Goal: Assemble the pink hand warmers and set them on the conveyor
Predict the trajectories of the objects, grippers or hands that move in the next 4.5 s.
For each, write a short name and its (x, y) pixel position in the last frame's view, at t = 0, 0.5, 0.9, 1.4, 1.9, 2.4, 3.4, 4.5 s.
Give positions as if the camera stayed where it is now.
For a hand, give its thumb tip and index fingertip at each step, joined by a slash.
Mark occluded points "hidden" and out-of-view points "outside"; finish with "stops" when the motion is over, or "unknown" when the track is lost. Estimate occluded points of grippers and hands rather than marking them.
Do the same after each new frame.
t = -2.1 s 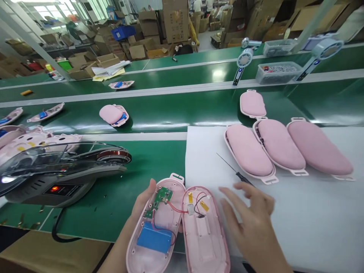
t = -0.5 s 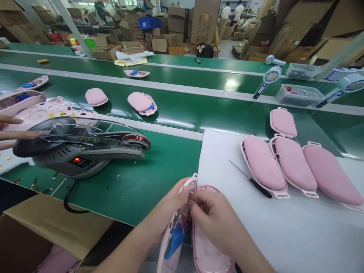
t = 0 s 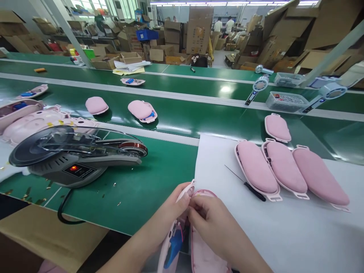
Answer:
pink hand warmer: (185, 235) (190, 221) (188, 223) (181, 223) (182, 225) (178, 231) (174, 234) (172, 246)
left hand: (188, 191)/(195, 183) (172, 182)/(182, 176) (177, 205)/(169, 174) (170, 201)/(167, 176) (168, 204)/(179, 192) (175, 210)/(179, 222) (169, 211)/(180, 213) (160, 225)/(169, 188)
right hand: (190, 210)/(193, 224) (211, 218)/(216, 198) (209, 210)/(204, 203) (197, 214)/(190, 200) (202, 216)/(197, 204) (193, 218)/(193, 206) (173, 242)/(185, 206) (181, 256)/(188, 209)

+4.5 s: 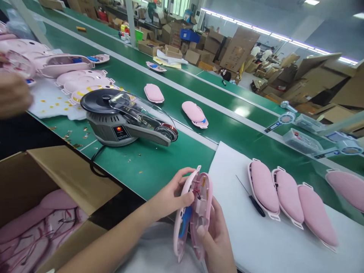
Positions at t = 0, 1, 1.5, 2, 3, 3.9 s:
pink hand warmer: (193, 214) (209, 199) (246, 202) hidden (281, 235) (234, 177)
left hand: (195, 193)/(196, 172) (216, 207)/(201, 169) unknown
right hand: (204, 222)/(205, 194) (196, 236)/(199, 197) unknown

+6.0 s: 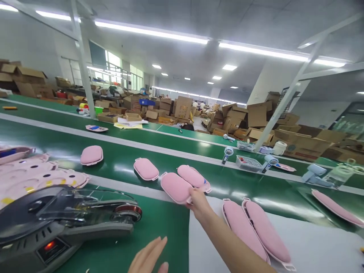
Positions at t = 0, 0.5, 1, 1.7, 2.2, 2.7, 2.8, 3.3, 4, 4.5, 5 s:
pink hand warmer: (176, 188) (183, 171) stops
pink hand warmer: (193, 177) (193, 176) (200, 197) (192, 272) outside outside outside outside outside outside outside
right hand: (184, 187)/(184, 189) (194, 178)/(196, 173) (194, 208)/(200, 187) outside outside outside outside outside (204, 270)/outside (195, 269)/outside (193, 267)/outside

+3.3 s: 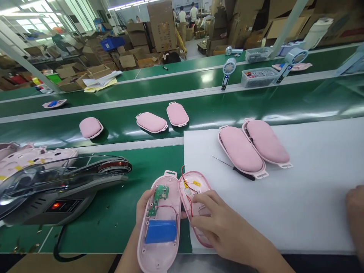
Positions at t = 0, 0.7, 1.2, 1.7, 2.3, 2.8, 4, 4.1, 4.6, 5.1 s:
pink hand warmer: (175, 218) (174, 222) (172, 226) (175, 226) (174, 227) (176, 228) (176, 227) (176, 227) (176, 232) (175, 231)
left hand: (158, 189)/(173, 190) (160, 193)/(170, 196) (161, 199)/(177, 186) (161, 199)/(176, 181) (162, 200)/(174, 184) (164, 199)/(176, 181) unknown
right hand: (203, 224)/(195, 232) (188, 193)/(185, 202) (172, 199)/(176, 199) (179, 193)/(180, 198) (179, 206)/(182, 213) (177, 208)/(180, 218) (182, 193)/(195, 208) (183, 193)/(196, 208) (179, 211)/(184, 217) (183, 213)/(187, 212)

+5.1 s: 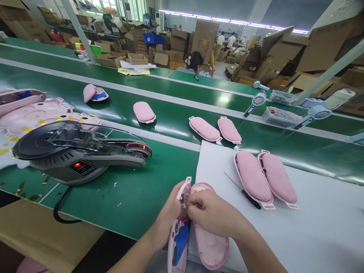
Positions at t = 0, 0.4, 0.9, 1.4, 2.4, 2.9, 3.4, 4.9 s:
pink hand warmer: (193, 226) (196, 229) (200, 230) (185, 230) (175, 230) (171, 230) (171, 237) (185, 240)
left hand: (178, 196)/(190, 181) (182, 201)/(192, 182) (188, 202)/(194, 183) (181, 205)/(175, 182) (161, 213)/(168, 189) (167, 205)/(172, 201) (162, 214)/(178, 204) (185, 217)/(182, 189)
right hand: (196, 214)/(204, 213) (197, 216)/(206, 217) (199, 217)/(206, 225) (209, 232)/(212, 199) (191, 235)/(191, 202) (192, 242)/(187, 210) (173, 271)/(182, 217) (198, 249)/(198, 217)

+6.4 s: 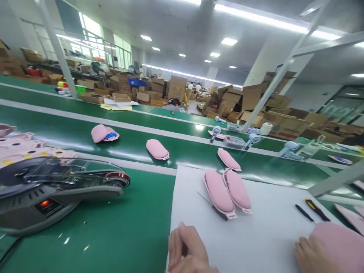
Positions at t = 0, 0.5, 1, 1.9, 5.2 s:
pink hand warmer: hidden (181, 232) (180, 238) (178, 221) (201, 158)
pink hand warmer: (158, 149) (158, 149) (158, 149) (158, 149) (182, 152)

